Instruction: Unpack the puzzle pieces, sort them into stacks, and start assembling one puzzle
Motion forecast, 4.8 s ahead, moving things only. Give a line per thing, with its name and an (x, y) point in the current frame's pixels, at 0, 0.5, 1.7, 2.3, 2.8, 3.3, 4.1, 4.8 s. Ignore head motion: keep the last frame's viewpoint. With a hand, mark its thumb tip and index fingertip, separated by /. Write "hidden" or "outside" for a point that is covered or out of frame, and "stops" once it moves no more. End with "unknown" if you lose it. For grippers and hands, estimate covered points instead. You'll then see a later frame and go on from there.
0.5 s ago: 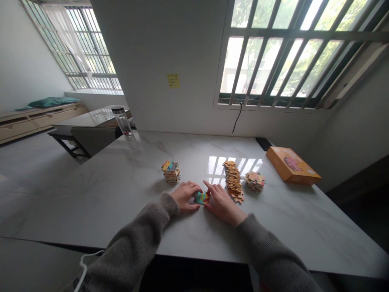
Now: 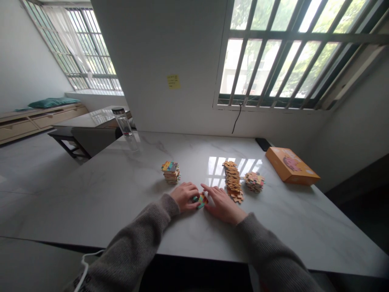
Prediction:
green and orange puzzle piece: (201, 200) (202, 201) (172, 166) stops
left hand: (199, 204)/(199, 199) (198, 207)/(201, 199) (171, 170)/(173, 166) (158, 158)/(163, 156) (166, 161)/(170, 162) (161, 160)/(166, 160) (234, 205)/(235, 186) (242, 203)/(243, 186)
right hand: (208, 204)/(201, 185) (207, 206)/(201, 188) (214, 193)/(211, 181) (203, 184)/(201, 175) (177, 164)/(176, 158) unknown

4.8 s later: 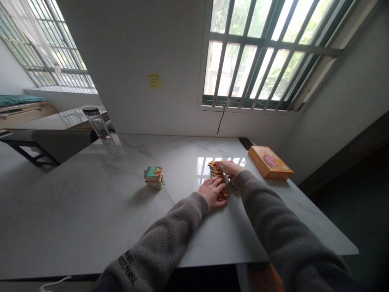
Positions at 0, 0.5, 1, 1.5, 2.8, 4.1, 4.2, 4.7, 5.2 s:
bunch of orange-backed puzzle pieces: (218, 178) (212, 180) (211, 185) (211, 188) (208, 192) (207, 190) (206, 188) (204, 189) (197, 180)
left hand: (227, 203)/(227, 186) (216, 203)/(220, 190) (217, 200)/(215, 171) (217, 187)/(214, 173) (212, 190)/(207, 173) (210, 197)/(211, 178) (209, 195)/(209, 176) (205, 202)/(207, 179) (200, 179)/(195, 174)
right hand: (222, 169)/(214, 164) (216, 172)/(211, 172) (216, 171)/(210, 170) (215, 170)/(209, 169) (210, 174)/(206, 174) unknown

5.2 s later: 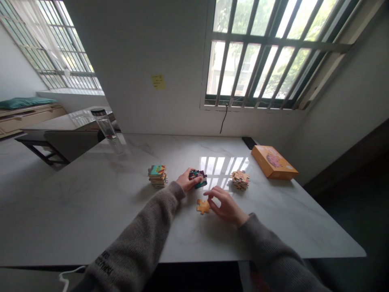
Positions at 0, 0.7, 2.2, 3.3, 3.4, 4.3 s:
orange-backed puzzle piece: (203, 207) (208, 200) hidden hidden hidden hidden
small stack of blue puzzle pieces: hidden hidden hidden (209, 185) (209, 185) (198, 200)
left hand: (201, 178)/(196, 172) (201, 188)/(197, 172) (199, 179)/(198, 172) (198, 180)/(198, 167) (197, 181)/(198, 168) (195, 204)/(197, 186)
right hand: (209, 200)/(202, 192) (209, 205)/(201, 189) (205, 190)/(201, 176) (208, 191)/(209, 177) (208, 192)/(210, 176) (208, 202)/(204, 191)

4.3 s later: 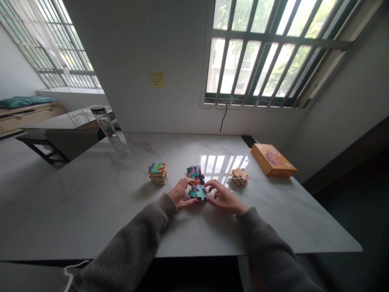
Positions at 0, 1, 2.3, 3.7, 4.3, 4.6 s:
light teal puzzle piece: (198, 191) (243, 172) (238, 173) stops
teal, white and purple puzzle piece: hidden (198, 192) (196, 189) (156, 168) (156, 168) hidden
teal and magenta puzzle piece: hidden hidden hidden (197, 190) (196, 186) (160, 166)
left hand: (196, 201)/(198, 183) (194, 196)/(191, 191) (192, 195)/(193, 186) (187, 193)/(191, 187) (192, 193)/(190, 188) (157, 172)/(160, 167)
right hand: (208, 199)/(204, 188) (248, 177)/(247, 173) (203, 194)/(200, 188) (192, 171)/(189, 170) (203, 185)/(199, 178) (205, 183)/(201, 176)

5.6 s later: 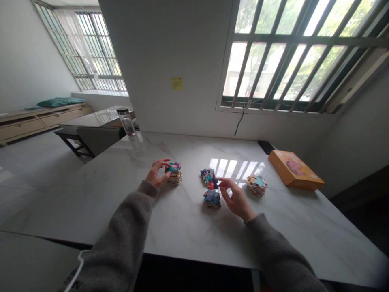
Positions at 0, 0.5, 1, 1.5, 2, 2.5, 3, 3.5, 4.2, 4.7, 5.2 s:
dark blue puzzle piece: (212, 195) (212, 195) (212, 195) (212, 196) (212, 184) (219, 182) (259, 180) (258, 180) (258, 180) hidden hidden
blue and peach puzzle piece: hidden hidden hidden hidden (213, 196) (213, 196) (213, 196) (213, 197) (219, 190) (259, 182) (258, 181)
left hand: (170, 172)/(170, 167) (181, 168)/(180, 162) (178, 169)/(178, 163) (208, 201)/(214, 193) (205, 190)/(204, 188) (204, 193)/(205, 181) (203, 195)/(208, 191) (208, 200)/(211, 193) (210, 203)/(212, 191) (209, 202)/(211, 195) (210, 200)/(209, 193)
right hand: (222, 187)/(217, 181) (222, 188)/(217, 181) (224, 187)/(220, 179) (223, 189)/(218, 186) (217, 194)/(216, 180) (228, 189)/(226, 183) (265, 186)/(265, 182) (231, 197)/(228, 193) (227, 195)/(225, 191) (261, 184)/(260, 181) (252, 187)/(248, 183)

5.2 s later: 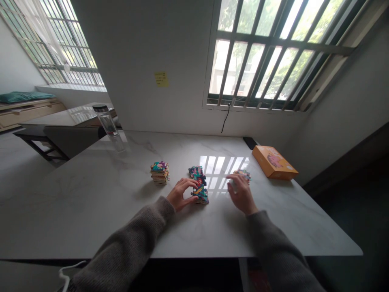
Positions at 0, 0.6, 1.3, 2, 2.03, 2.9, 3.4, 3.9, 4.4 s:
teal and yellow puzzle piece: (199, 189) (200, 191) (158, 164) stops
turquoise puzzle piece: hidden hidden (200, 194) (200, 194) (200, 194) (200, 193) (200, 195) (222, 177) (244, 172)
left hand: (198, 197)/(197, 190) (198, 197)/(198, 187) (152, 169)/(152, 163) (154, 170)/(156, 164) (153, 171)/(155, 164) (195, 200)/(196, 193) (195, 200)/(195, 195) (196, 200)/(196, 190) (197, 201)/(198, 194)
right hand: (237, 181)/(234, 177) (206, 197)/(206, 189) (213, 192)/(211, 182) (212, 193)/(207, 186) (211, 194)/(206, 188) (206, 200)/(201, 190) (206, 201)/(203, 188) (226, 185)/(227, 178) (248, 176)/(250, 173)

